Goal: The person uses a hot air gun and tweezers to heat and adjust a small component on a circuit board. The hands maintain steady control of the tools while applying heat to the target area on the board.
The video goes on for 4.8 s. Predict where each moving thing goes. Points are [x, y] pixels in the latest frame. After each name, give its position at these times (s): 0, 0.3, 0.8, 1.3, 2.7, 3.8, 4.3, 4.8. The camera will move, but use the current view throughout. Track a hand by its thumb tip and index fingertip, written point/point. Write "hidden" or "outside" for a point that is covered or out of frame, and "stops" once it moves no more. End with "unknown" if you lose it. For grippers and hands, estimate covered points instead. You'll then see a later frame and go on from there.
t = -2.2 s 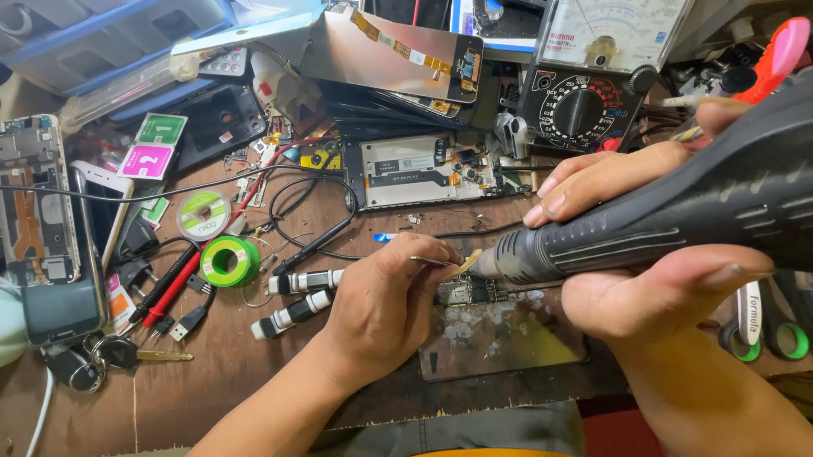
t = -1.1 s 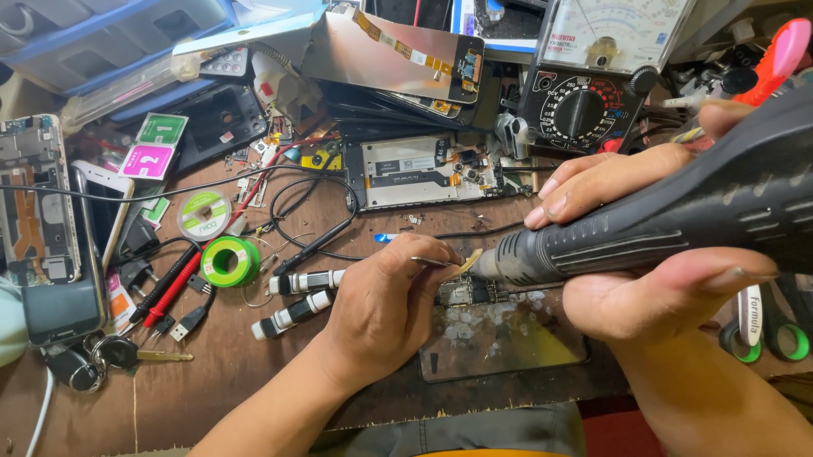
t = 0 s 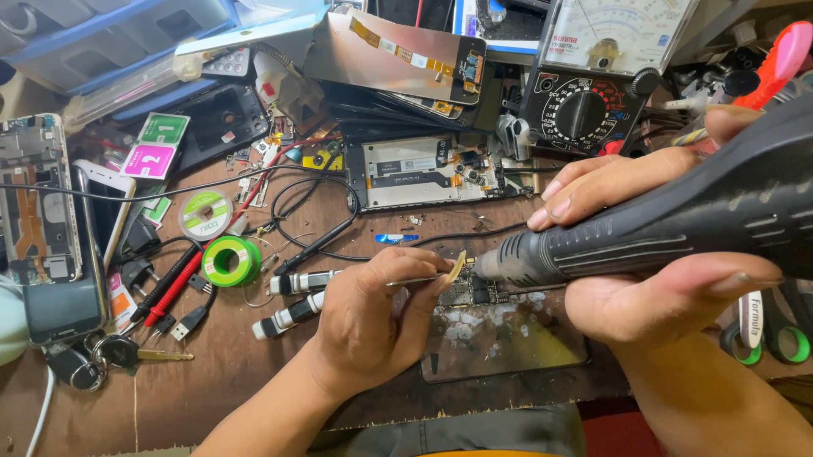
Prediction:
black hot air gun: [677, 213] [680, 214] [681, 215] [676, 213] [702, 208] stops
metal tweezers: [413, 281] [410, 291] [417, 298] [416, 297] [417, 294] [412, 289] stops
right hand: [739, 280]/[665, 132] [749, 283]/[686, 126] [743, 286]/[696, 119] [739, 277]/[657, 135] [758, 272]/[694, 130] [740, 267]/[689, 127] [759, 263]/[671, 123] [761, 267]/[700, 114]

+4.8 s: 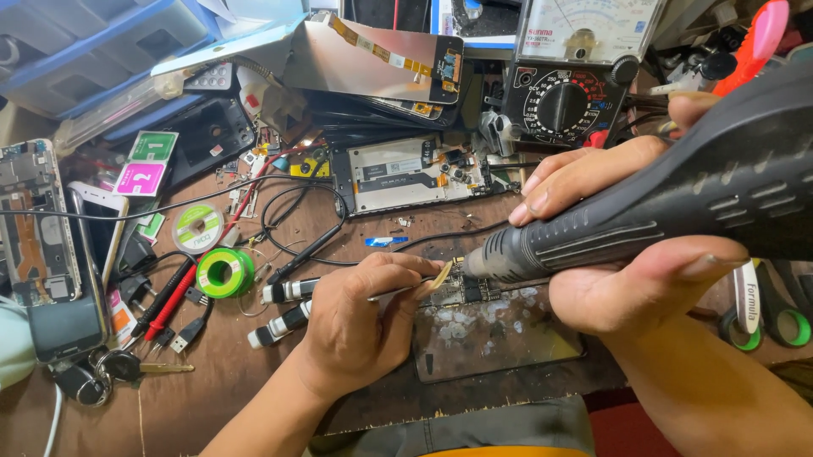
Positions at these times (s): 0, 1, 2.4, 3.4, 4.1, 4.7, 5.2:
left hand: [409, 287]/[408, 281] [411, 287]/[410, 281] [411, 284]/[413, 281] [423, 285]/[412, 278] stops
right hand: [716, 260]/[664, 105] [711, 258]/[624, 118] [717, 258]/[658, 107] [717, 264]/[664, 109] stops

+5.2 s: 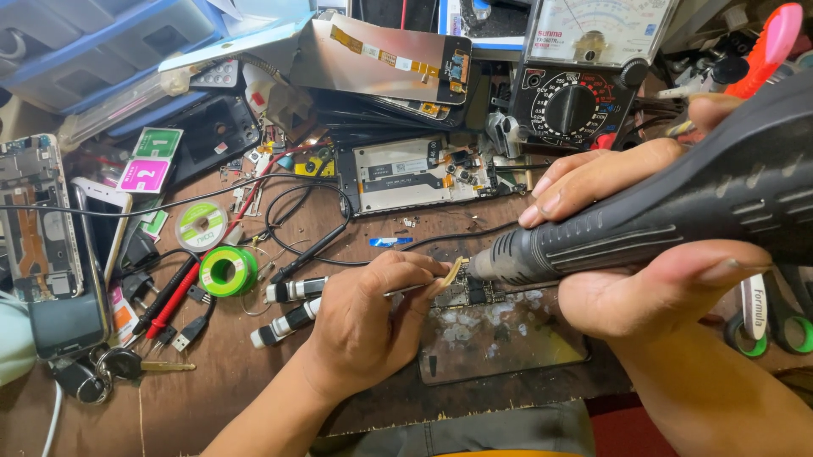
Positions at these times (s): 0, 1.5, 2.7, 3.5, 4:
black hot air gun: [673, 204] [711, 201] stops
right hand: [739, 268]/[684, 110] [730, 268]/[661, 121] [735, 267]/[671, 120] [733, 266]/[676, 120] [745, 263]/[668, 129]

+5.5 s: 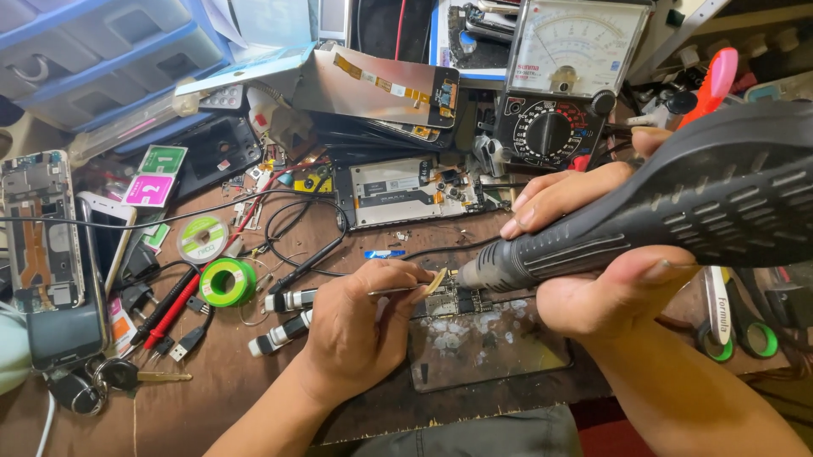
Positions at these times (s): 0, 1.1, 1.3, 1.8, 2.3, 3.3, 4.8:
right hand: [667, 261]/[633, 144] [675, 267]/[612, 154] [666, 263]/[627, 152] [668, 261]/[631, 147] [664, 261]/[633, 149] [671, 263]/[639, 141] [668, 261]/[627, 150]

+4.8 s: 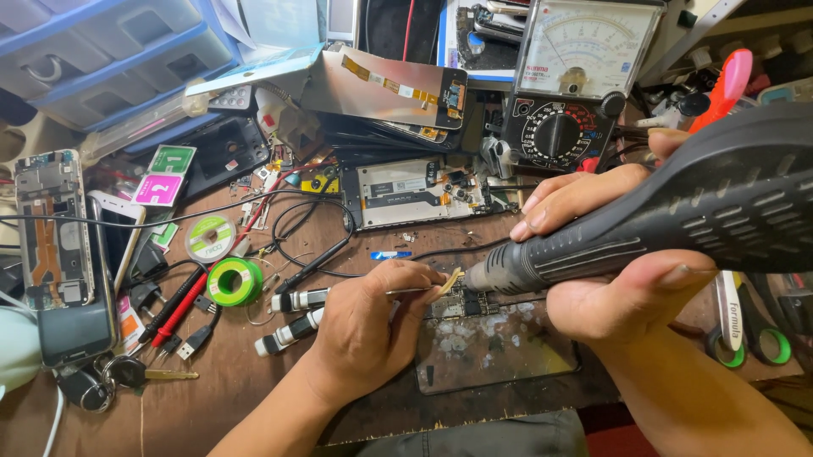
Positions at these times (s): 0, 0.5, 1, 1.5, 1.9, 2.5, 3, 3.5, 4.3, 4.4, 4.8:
black hot air gun: [658, 216] [658, 217] [634, 233] [601, 261] [597, 268] [606, 253] [641, 232] [619, 243] [599, 206] [599, 199] [615, 190]
metal tweezers: [410, 291] [378, 299] [381, 292] [397, 281] [394, 277] [395, 274] [386, 275] [381, 274] [369, 285] [373, 286] [353, 265]
left hand: [429, 291]/[420, 278] [405, 293]/[379, 279] [401, 293]/[385, 284] [410, 289]/[399, 277] [408, 285]/[396, 270] [408, 282]/[396, 268] [408, 279]/[386, 271] [399, 284]/[381, 268] [385, 293]/[373, 278] [395, 294]/[376, 279] [378, 277]/[364, 264]
right hand: [683, 266]/[639, 153] [691, 271]/[649, 148] [673, 281]/[652, 144] [666, 318]/[640, 150] [669, 337]/[647, 151] [667, 304]/[648, 137] [675, 289]/[744, 91] [718, 336]/[626, 116] [630, 278]/[654, 88] [629, 278]/[657, 80] [664, 266]/[577, 87]

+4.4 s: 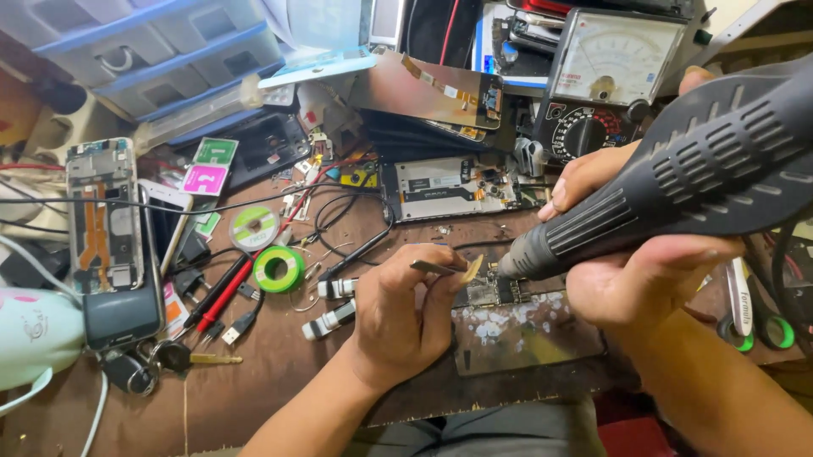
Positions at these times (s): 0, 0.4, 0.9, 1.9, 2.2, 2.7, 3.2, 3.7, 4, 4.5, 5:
black hot air gun: [661, 185] [681, 175] [737, 207] [680, 234] [673, 227] [666, 218] stops
metal tweezers: [434, 268] [411, 250] [442, 296] [450, 292] [453, 289] [452, 278] stops
left hand: [453, 276]/[440, 260] [433, 262]/[422, 249] [459, 292]/[448, 284] [471, 291]/[453, 284] [474, 288]/[456, 281] [469, 282]/[459, 270] stops
right hand: [705, 244]/[705, 86] [744, 229]/[635, 90] [809, 269]/[735, 100] [760, 302]/[614, 224] [752, 296]/[611, 216] [738, 280]/[662, 132] [749, 270]/[729, 104] [752, 276]/[741, 110] [758, 277]/[745, 105] [757, 274]/[741, 107] [751, 278]/[743, 109]

